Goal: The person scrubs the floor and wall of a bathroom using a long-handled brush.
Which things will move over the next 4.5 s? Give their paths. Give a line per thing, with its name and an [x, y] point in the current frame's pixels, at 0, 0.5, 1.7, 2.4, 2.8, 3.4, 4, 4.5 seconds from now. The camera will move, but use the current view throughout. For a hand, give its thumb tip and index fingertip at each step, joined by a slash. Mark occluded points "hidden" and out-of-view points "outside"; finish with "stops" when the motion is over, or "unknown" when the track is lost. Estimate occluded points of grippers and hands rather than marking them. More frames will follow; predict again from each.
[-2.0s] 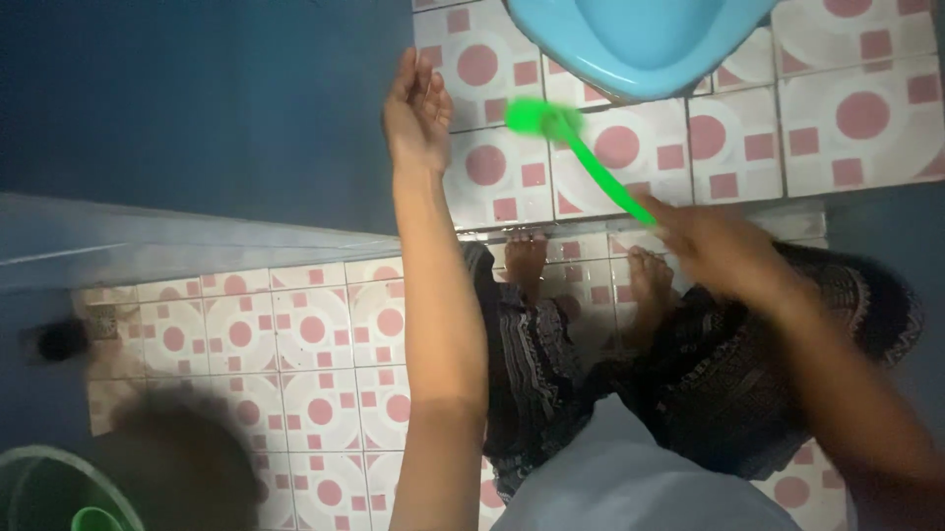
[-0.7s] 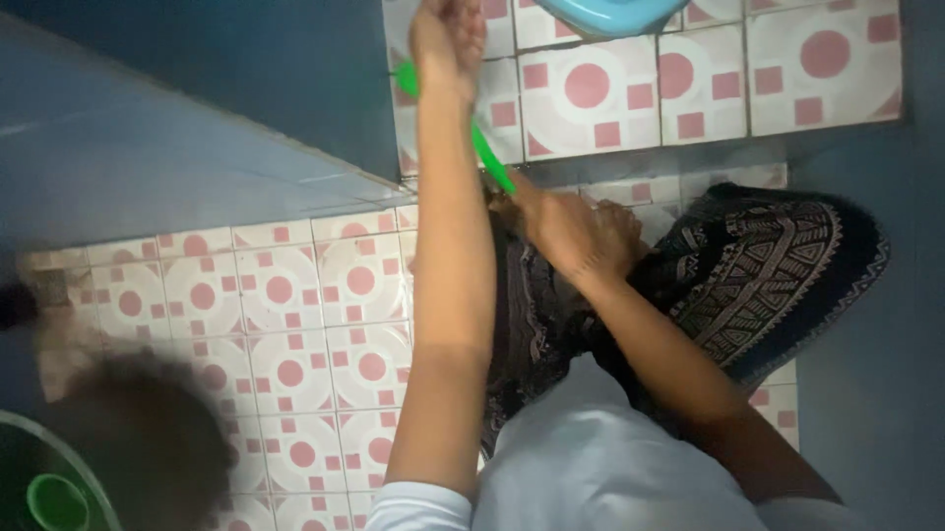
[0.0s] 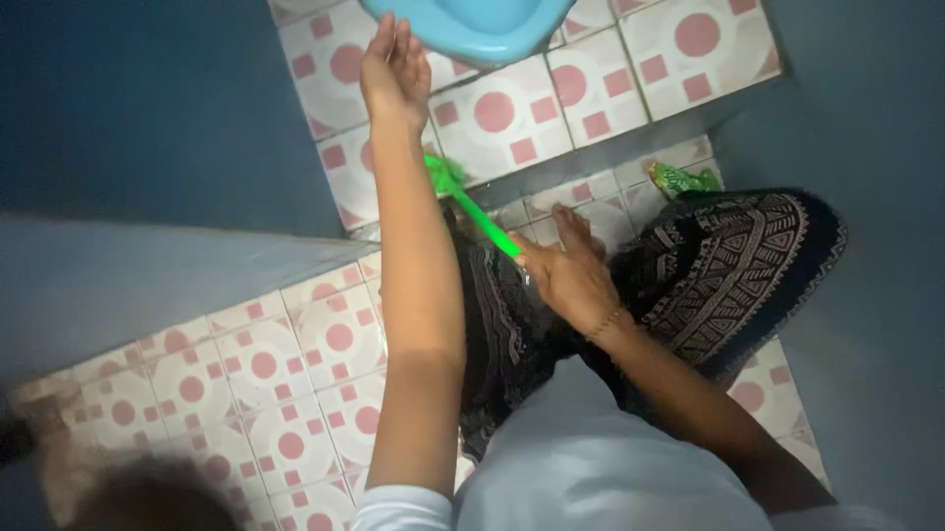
green long-handled scrub brush: [477, 214] [618, 122] outside outside outside outside [440, 110] [446, 159]
left hand: [385, 29]/[389, 8] [381, 25]/[388, 4] [349, 27]/[356, 21] [335, 43]/[338, 34] [330, 35]/[335, 26] [329, 48]/[330, 31] [336, 19]/[338, 5] [347, 14]/outside
right hand: [534, 249]/[526, 231] [660, 203]/[664, 203] [527, 30]/[513, 2] outside outside outside [504, 157]/[481, 120] [522, 204]/[498, 177]

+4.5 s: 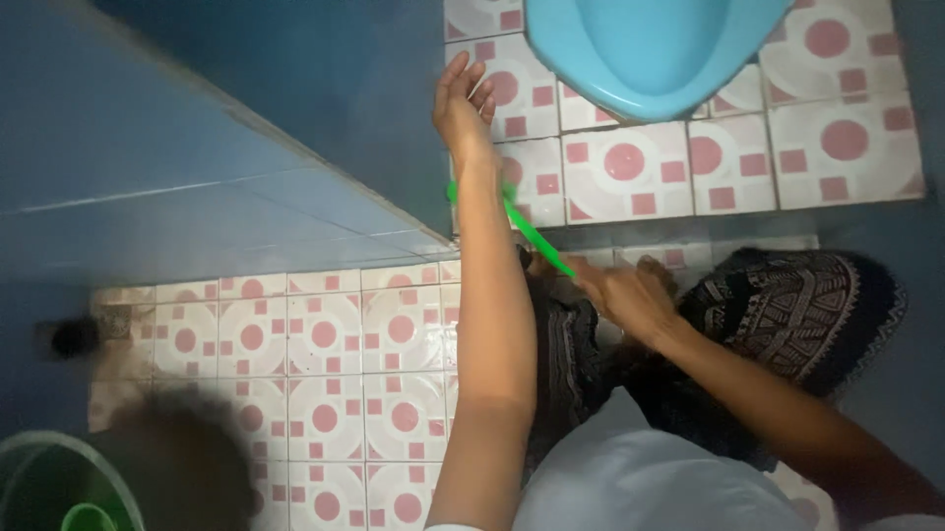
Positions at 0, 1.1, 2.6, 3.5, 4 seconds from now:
green long-handled scrub brush: [518, 220] [745, 193] outside outside outside
left hand: [462, 74]/[464, 54] [556, 66]/[567, 53] [629, 63]/[641, 48] [631, 73]/[640, 61] [606, 75]/[612, 77]
right hand: [582, 281]/[565, 249] [795, 266]/[797, 223] [869, 41]/[876, 18] outside outside

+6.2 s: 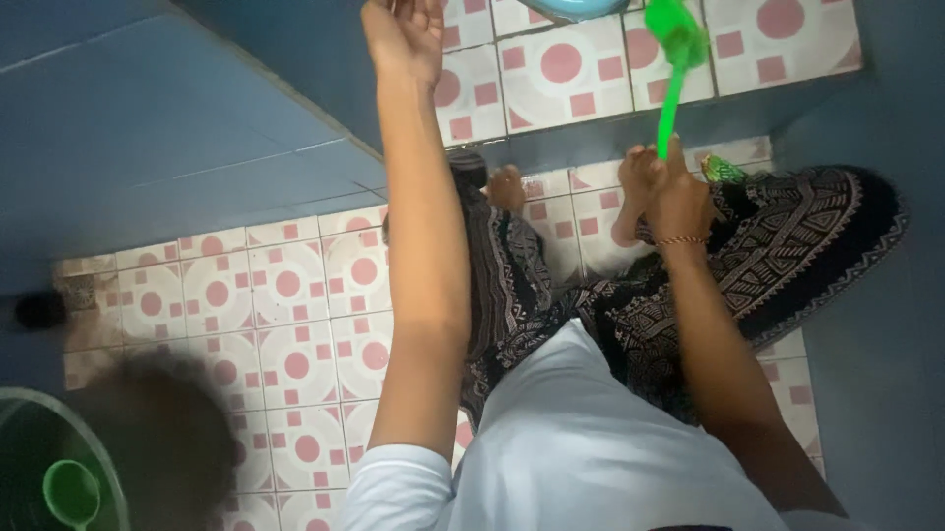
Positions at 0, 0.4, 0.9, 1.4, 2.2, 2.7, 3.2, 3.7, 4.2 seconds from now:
green long-handled scrub brush: [676, 81] [509, 140] [499, 34] [467, 112] [534, 137] [797, 40] outside outside [750, 64]
right hand: [641, 163]/[660, 134] [548, 219]/[547, 183] [524, 112]/[526, 78] [515, 191]/[506, 158] [581, 214]/[576, 173] [778, 125]/[800, 106] [768, 28]/[779, 41] [768, 46]/[781, 22] [774, 147]/[790, 111]

